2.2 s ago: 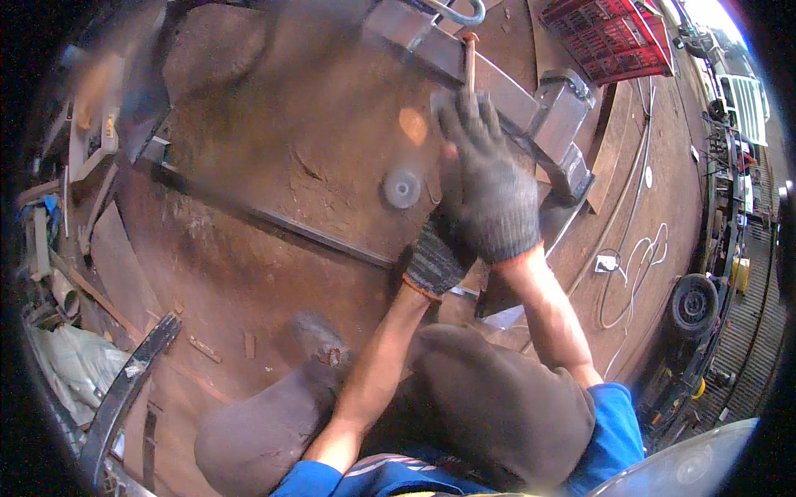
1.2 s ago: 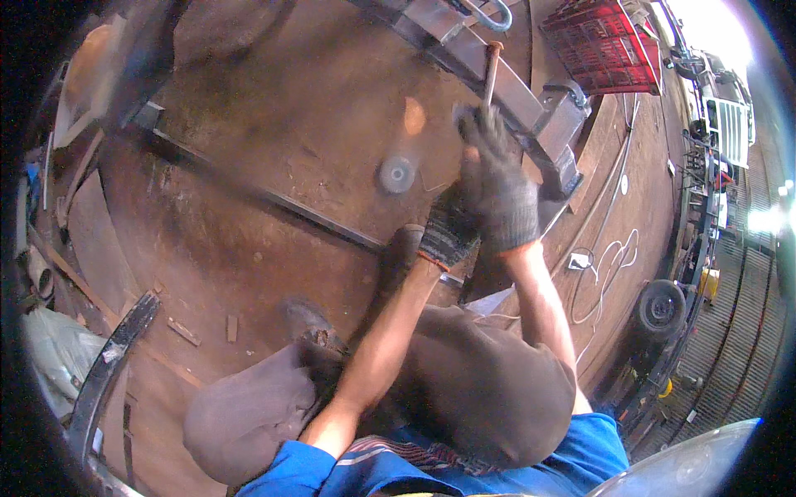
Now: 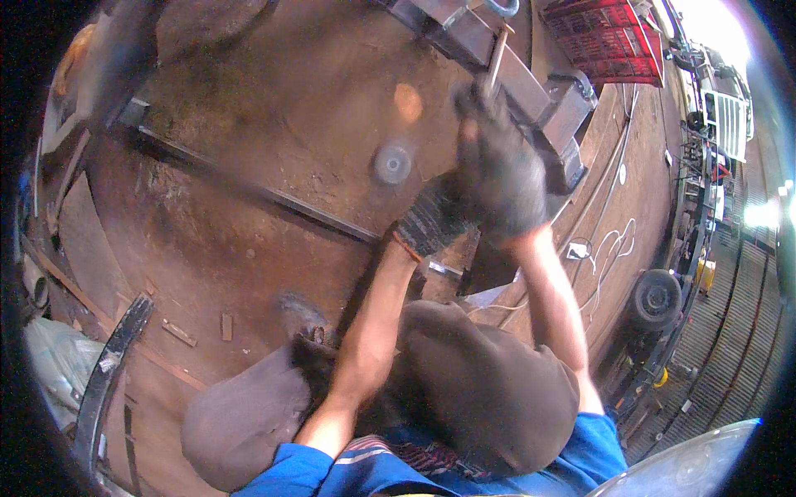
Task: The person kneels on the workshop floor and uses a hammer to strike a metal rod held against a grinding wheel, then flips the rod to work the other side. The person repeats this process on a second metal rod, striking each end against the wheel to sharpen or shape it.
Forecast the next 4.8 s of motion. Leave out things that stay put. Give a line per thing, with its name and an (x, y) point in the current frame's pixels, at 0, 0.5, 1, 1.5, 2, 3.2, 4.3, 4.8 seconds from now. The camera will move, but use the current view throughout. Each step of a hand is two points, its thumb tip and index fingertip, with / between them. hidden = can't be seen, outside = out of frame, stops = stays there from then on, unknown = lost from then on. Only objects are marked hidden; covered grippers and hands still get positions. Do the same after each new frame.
metal rod with flat square head: (490, 82) (487, 72) (480, 121) (484, 71) (480, 59) (464, 96) (452, 90) (445, 117)
dark gray sandpaper sheet: (465, 99) (459, 83) (479, 31) (455, 95) (451, 73) (571, 54) (423, 118) (462, 66)
left hand: (483, 203)/(479, 193) (474, 203)/(479, 193) (488, 209)/(484, 200) (477, 221)/(490, 204) (483, 214)/(486, 192) (421, 187)/(432, 154) (430, 187)/(416, 170) (442, 184)/(437, 170)
right hand: (473, 106)/(476, 93) (465, 119)/(464, 86) (482, 55)/(476, 38) (466, 127)/(464, 88) (466, 107)/(457, 84) (569, 79)/(559, 51) (439, 159)/(424, 120) (480, 100)/(469, 71)

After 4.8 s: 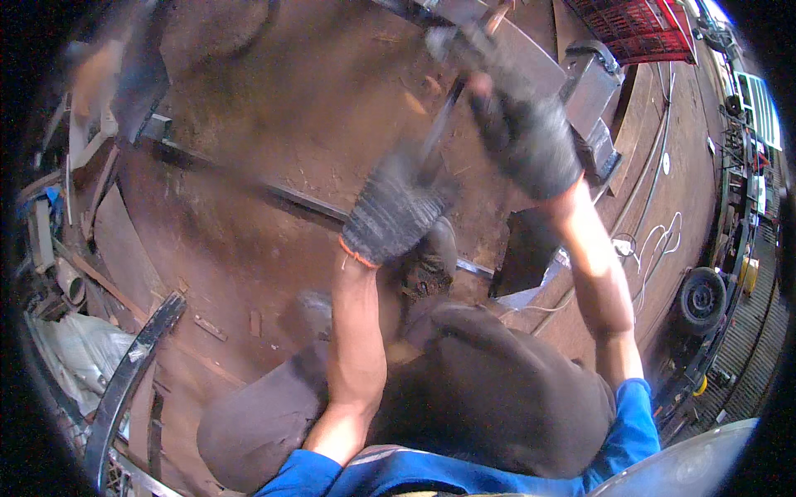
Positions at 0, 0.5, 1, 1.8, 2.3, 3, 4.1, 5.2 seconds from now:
metal rod with flat square head: (448, 106) (454, 94) (458, 78) (465, 79) (456, 74) (488, 106) (471, 165) hidden
dark gray sandpaper sheet: (448, 46) (455, 14) (408, 103) (429, 106) (506, 132) (536, 76) (476, 122) (422, 113)
left hand: (450, 180)/(445, 164) (450, 184)/(445, 166) (443, 184)/(429, 166) (445, 186)/(431, 168) (427, 191)/(411, 200) (411, 187)/(416, 170) (463, 180)/(469, 157) (450, 164)/(442, 139)
right hand: (473, 81)/(460, 50) (480, 43)/(472, 14) (442, 126)/(420, 90) (465, 116)/(445, 82) (570, 132)/(525, 107) (579, 118)/(559, 67) (499, 166)/(502, 128) (431, 182)/(420, 126)

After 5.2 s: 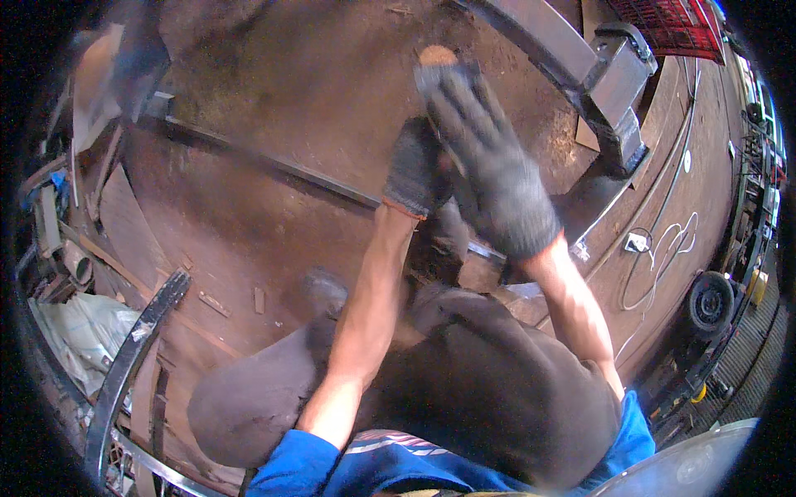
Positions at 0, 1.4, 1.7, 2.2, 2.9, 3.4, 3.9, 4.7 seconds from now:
metal rod with flat square head: hidden (484, 153) (478, 194) (403, 172) (410, 156) (416, 139) (395, 142) (415, 166)
dark gray sandpaper sheet: (442, 87) (515, 112) (461, 106) (529, 125) (418, 220) (424, 211) (426, 185) (429, 283)
left hand: (470, 144)/(464, 117) (471, 154)/(458, 129) (457, 151)/(449, 143) (368, 90)/(382, 108) (341, 101)/(378, 101) (417, 139)/(407, 75) (338, 92)/(369, 104) (352, 121)/(367, 101)
right hand: (448, 164)/(439, 102) (533, 156)/(536, 126) (465, 192)/(457, 132) (502, 150)/(495, 115) (449, 207)/(447, 179) (459, 220)/(463, 167) (481, 169)/(457, 173) (449, 255)/(423, 215)

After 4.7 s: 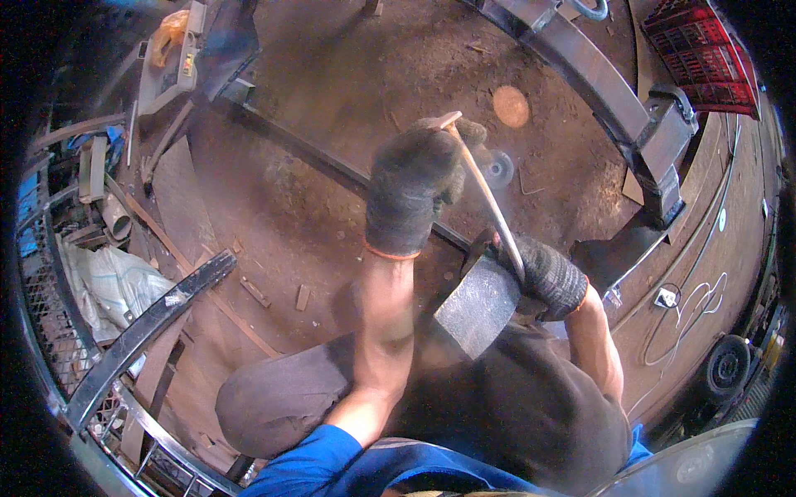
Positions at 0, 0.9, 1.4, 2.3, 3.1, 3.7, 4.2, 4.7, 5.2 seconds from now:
metal rod with flat square head: (488, 195) (519, 189) (503, 151) (520, 170) (525, 182) (544, 193) (548, 180) (540, 173) (527, 160)
dark gray sandpaper sheet: (479, 304) (487, 272) (535, 191) (570, 165) (567, 170) (573, 165) (580, 158) (584, 168) (576, 165)
left hand: (449, 146)/(457, 131) (526, 174)/(532, 181) (502, 163)/(502, 174) (537, 177)/(499, 216) (518, 180)/(503, 190) (524, 208)/(554, 152) (546, 189)/(542, 200) (548, 193)/(546, 161) (542, 224)/(548, 197)
right hand: (500, 281)/(483, 241) (514, 230)/(490, 237) (604, 176)/(543, 155) (643, 186)/(557, 112) (628, 209)/(595, 131) (639, 210)/(602, 116) (641, 196)/(596, 92) (628, 190)/(607, 105) (661, 183)/(628, 108)

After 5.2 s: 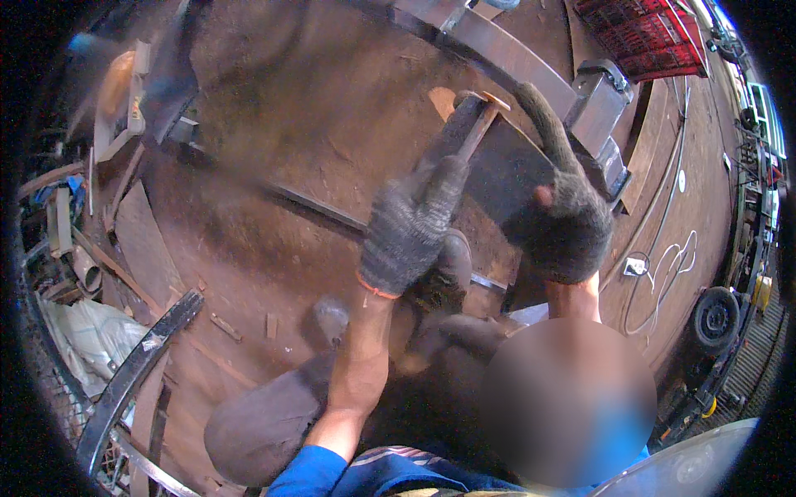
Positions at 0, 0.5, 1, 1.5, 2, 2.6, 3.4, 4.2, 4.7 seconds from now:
metal rod with flat square head: (459, 162) (494, 180) (483, 175) (392, 138) (486, 176) (486, 172) (515, 190) (483, 169) (495, 174)
dark gray sandpaper sheet: (495, 159) (489, 149) (491, 147) (562, 194) (539, 165) (524, 162) (522, 144) (510, 157) (526, 163)
left hand: (482, 221)/(485, 194) (471, 208)/(492, 184) (477, 186)/(470, 208) (400, 152)/(420, 182) (481, 193)/(476, 222) (483, 188)/(464, 194) (485, 203)/(482, 218) (478, 192)/(474, 210) (471, 221)/(472, 200)
right hand: (580, 159)/(547, 93) (580, 136)/(523, 75) (558, 163)/(518, 86) (637, 197)/(586, 111) (630, 154)/(573, 98) (567, 202)/(537, 156) (599, 182)/(558, 132) (580, 166)/(527, 109) (595, 160)/(559, 129)

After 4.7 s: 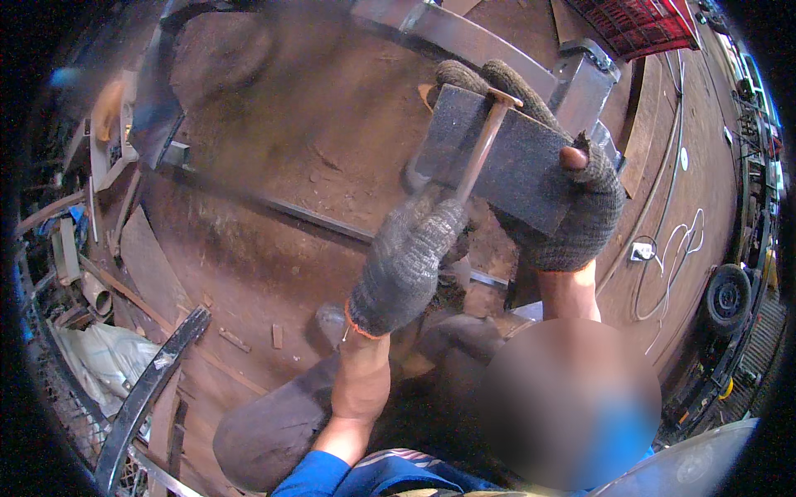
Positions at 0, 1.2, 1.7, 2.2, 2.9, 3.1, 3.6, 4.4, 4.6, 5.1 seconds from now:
metal rod with flat square head: (473, 171) (479, 161) (457, 155) (486, 172) (388, 162) (378, 159) (329, 201) (312, 208) (334, 156) (334, 142)
dark gray sandpaper sheet: (500, 159) (493, 149) (459, 132) (463, 126) hidden hidden hidden hidden hidden hidden
left hand: (450, 223)/(452, 200) (470, 199)/(457, 203) (455, 199)/(446, 201) (479, 216)/(460, 212) (378, 173)/(413, 185) (364, 169)/(400, 186) (248, 145)/(290, 136) (209, 159)/(252, 140) (313, 155)/(347, 155) (349, 146)/(369, 142)
right hand: (575, 149)/(536, 117) (566, 143)/(538, 97) (516, 111)/(458, 73) (534, 112)/(501, 60) (407, 274)/(400, 262) (402, 279)/(400, 273) (399, 281)/(412, 265) (398, 289)/(404, 279) (406, 271)/(409, 259) (412, 254)/(419, 221)

